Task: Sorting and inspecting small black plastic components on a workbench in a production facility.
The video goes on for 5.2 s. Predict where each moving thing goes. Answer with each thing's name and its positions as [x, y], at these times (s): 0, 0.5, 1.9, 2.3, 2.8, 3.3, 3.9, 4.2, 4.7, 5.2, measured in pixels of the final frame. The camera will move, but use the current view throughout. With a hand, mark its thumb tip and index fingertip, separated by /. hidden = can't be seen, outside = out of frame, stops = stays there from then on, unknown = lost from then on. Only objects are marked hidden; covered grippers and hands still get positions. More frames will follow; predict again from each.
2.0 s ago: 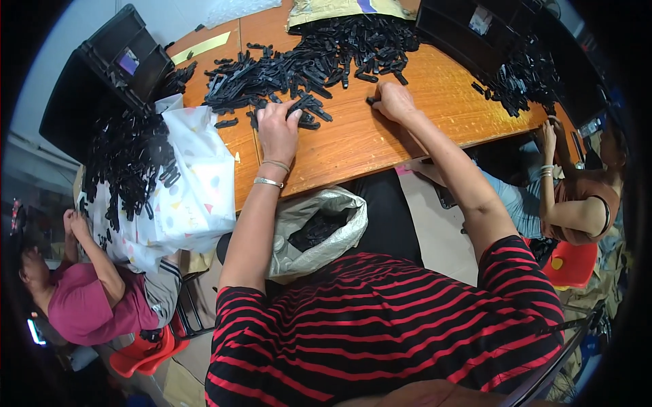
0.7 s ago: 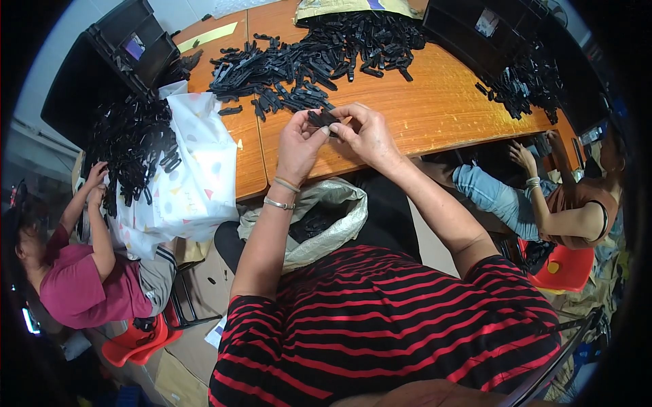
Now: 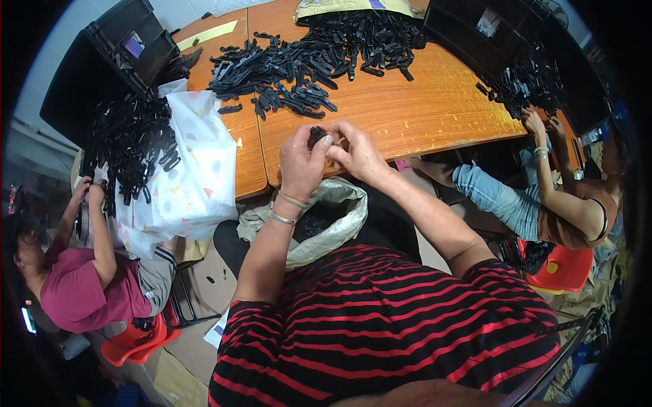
black plastic clip lever: [316, 135] [313, 164] hidden hidden hidden hidden hidden hidden hidden hidden
black plastic clip body: [320, 135] [317, 165] hidden hidden hidden hidden hidden hidden hidden hidden
black plastic clip lever: hidden hidden [293, 110] [295, 111] [293, 124] [315, 192] hidden hidden hidden hidden
black plastic clip body: hidden hidden [308, 108] [307, 111] [297, 123] [318, 192] hidden hidden hidden hidden
black plastic clip lever: hidden hidden hidden hidden hidden [290, 123] [303, 127] [305, 130] [311, 120] [312, 120]
black plastic clip body: hidden hidden hidden hidden hidden hidden hidden [348, 80] [335, 106] [323, 116]
left hand: [328, 137]/[325, 130] [300, 138]/[305, 135] [299, 112]/[298, 103] [305, 116]/[301, 103] [309, 125]/[306, 115] [283, 134]/[278, 126] [300, 132]/[293, 129] [303, 135]/[296, 130] [312, 118]/[310, 111] [316, 120]/[312, 111]
right hand: [325, 148]/[326, 130] [317, 180]/[326, 174] [312, 112]/[314, 103] [311, 120]/[316, 110] [307, 137]/[313, 116] [316, 201]/[319, 185] [352, 74]/[349, 69] [356, 84]/[355, 76] [334, 113]/[338, 109] [325, 125]/[325, 119]

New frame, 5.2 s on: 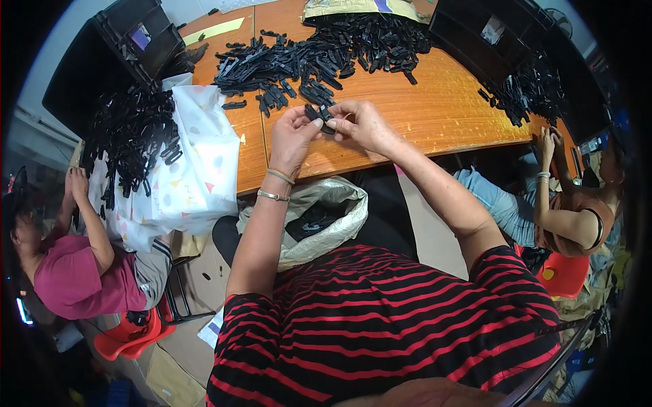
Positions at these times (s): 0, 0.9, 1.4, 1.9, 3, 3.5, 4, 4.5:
black plastic clip lever: [316, 119] [309, 119] [306, 151] hidden hidden hidden hidden hidden
black plastic clip body: [327, 115] [315, 118] [309, 153] hidden hidden hidden hidden hidden
black plastic clip body: hidden hidden hidden hidden [353, 96] [335, 119] [331, 119] [326, 118]
left hand: [320, 118]/[317, 110] [323, 120]/[318, 113] [301, 134]/[299, 130] [309, 105]/[313, 93] [329, 125]/[319, 109] [328, 125]/[326, 115] [325, 121]/[321, 109] [325, 123]/[318, 106]
right hand: [329, 124]/[329, 118] [320, 129]/[323, 113] [307, 168]/[318, 162] [337, 110]/[337, 108] [351, 101]/[361, 96] [337, 125]/[343, 118] [336, 124]/[340, 115] [334, 123]/[337, 114]

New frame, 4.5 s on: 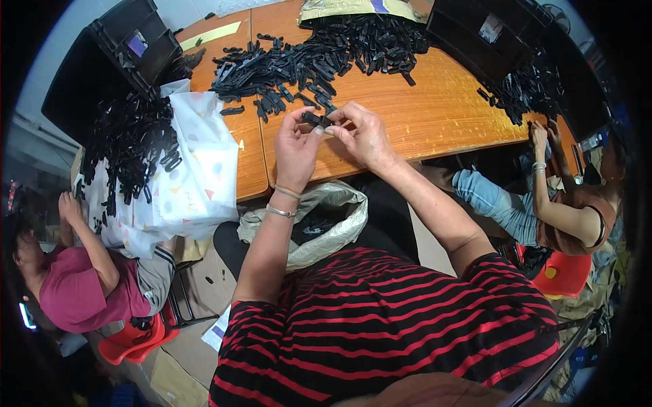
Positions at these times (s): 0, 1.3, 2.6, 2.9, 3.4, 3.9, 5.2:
black plastic clip lever: hidden [322, 120] [314, 139] [310, 140] [308, 134] [313, 128] [307, 133]
black plastic clip body: hidden hidden [349, 123] [351, 120] [353, 130] [331, 135] [315, 133]
left hand: [323, 127]/[315, 111] [318, 124]/[312, 118] [299, 141]/[302, 137] [299, 141]/[297, 136] [316, 135]/[308, 132] [317, 132]/[316, 125] [324, 139]/[313, 117]
right hand: [331, 128]/[334, 118] [318, 213]/[320, 197] [360, 103]/[362, 94] [352, 125]/[355, 116] [354, 133]/[355, 123] [332, 140]/[331, 128] [323, 142]/[325, 126]

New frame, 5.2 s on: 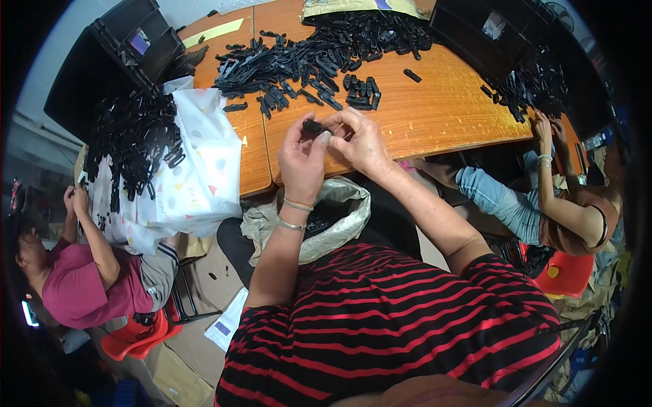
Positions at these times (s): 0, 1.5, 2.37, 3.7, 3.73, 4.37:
black plastic clip body: hidden [358, 104] [324, 111] hidden hidden hidden
black plastic clip body: hidden hidden hidden [363, 97] [364, 97] [334, 108]
left hand: [326, 134]/[315, 113] [307, 101]/[307, 97] [323, 119]/[315, 97] [324, 103]/[327, 94] [325, 103]/[328, 95] [332, 115]/[326, 99]
right hand: [326, 138]/[327, 121] [357, 109]/[356, 100] [329, 119]/[334, 109] [360, 104]/[365, 97] [361, 103]/[366, 96] [336, 115]/[343, 109]

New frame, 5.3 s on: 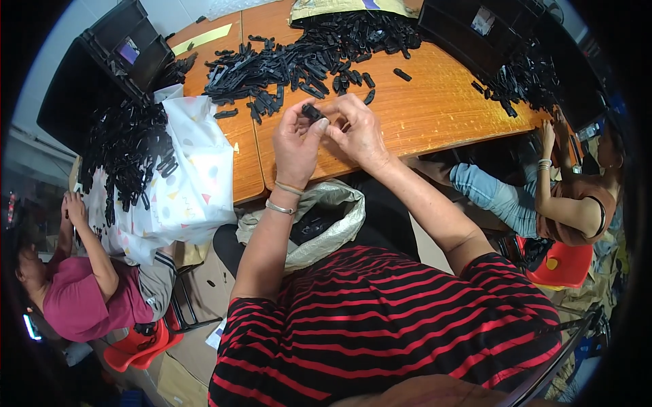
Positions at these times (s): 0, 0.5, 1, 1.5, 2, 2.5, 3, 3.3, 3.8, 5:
black plastic clip lever: [309, 112] [303, 128] hidden hidden hidden hidden hidden hidden hidden hidden
black plastic clip body: [315, 114] [308, 128] hidden hidden hidden hidden hidden hidden hidden hidden
black plastic clip lever: hidden hidden [258, 115] [257, 121] [262, 122] [284, 128] [284, 130] [288, 136] hidden hidden
black plastic clip body: [369, 98] [369, 98] [369, 98] [368, 101] [348, 118] [296, 127] [293, 131] [291, 137] [300, 147] hidden
left hand: [326, 121]/[316, 101] [320, 132]/[316, 120] [284, 145]/[287, 144] [249, 118]/[252, 113] [262, 129]/[260, 122] [293, 135]/[287, 121] [297, 138]/[287, 121] [300, 142]/[293, 131] [290, 136]/[287, 129] [193, 138]/[185, 132]
right hand: [322, 125]/[327, 109] [314, 140]/[322, 134] [318, 198]/[323, 183] [372, 101]/[368, 94] [347, 125]/[354, 115] [302, 132]/[303, 123] [302, 139]/[305, 129] [301, 145]/[304, 128] [299, 154]/[303, 142] [319, 222]/[321, 207]

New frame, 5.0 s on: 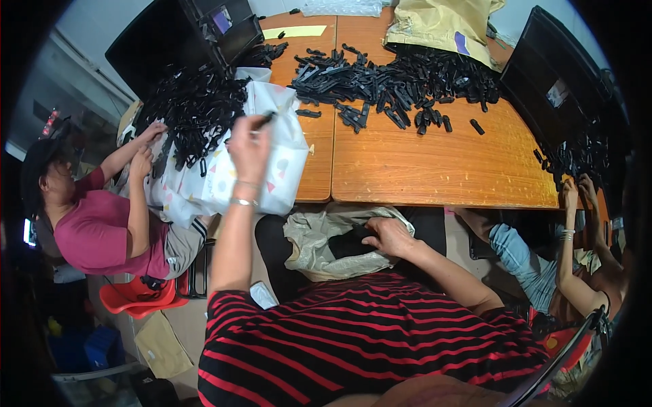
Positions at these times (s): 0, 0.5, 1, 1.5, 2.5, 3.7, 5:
bunch of black plastic clip bodies: [431, 119] [431, 119] [431, 119] [417, 117] hidden hidden hidden
black plastic clip lever: [309, 113] [310, 113] [323, 125] [382, 156] [374, 150] [375, 161] hidden
black plastic clip body: hidden hidden hidden [415, 118] [406, 153] [388, 160] hidden
left hand: [270, 127]/[264, 118] [298, 125]/[304, 116] [312, 123]/[313, 121] [373, 160]/[373, 153] [369, 153]/[368, 147] [382, 167]/[382, 149] [341, 123]/[343, 117]
right hand: [364, 241]/[370, 228] [363, 244]/[370, 234] [399, 184]/[400, 178] [419, 121]/[421, 114] [408, 159]/[412, 151] [381, 173]/[390, 155] [418, 150]/[424, 143]

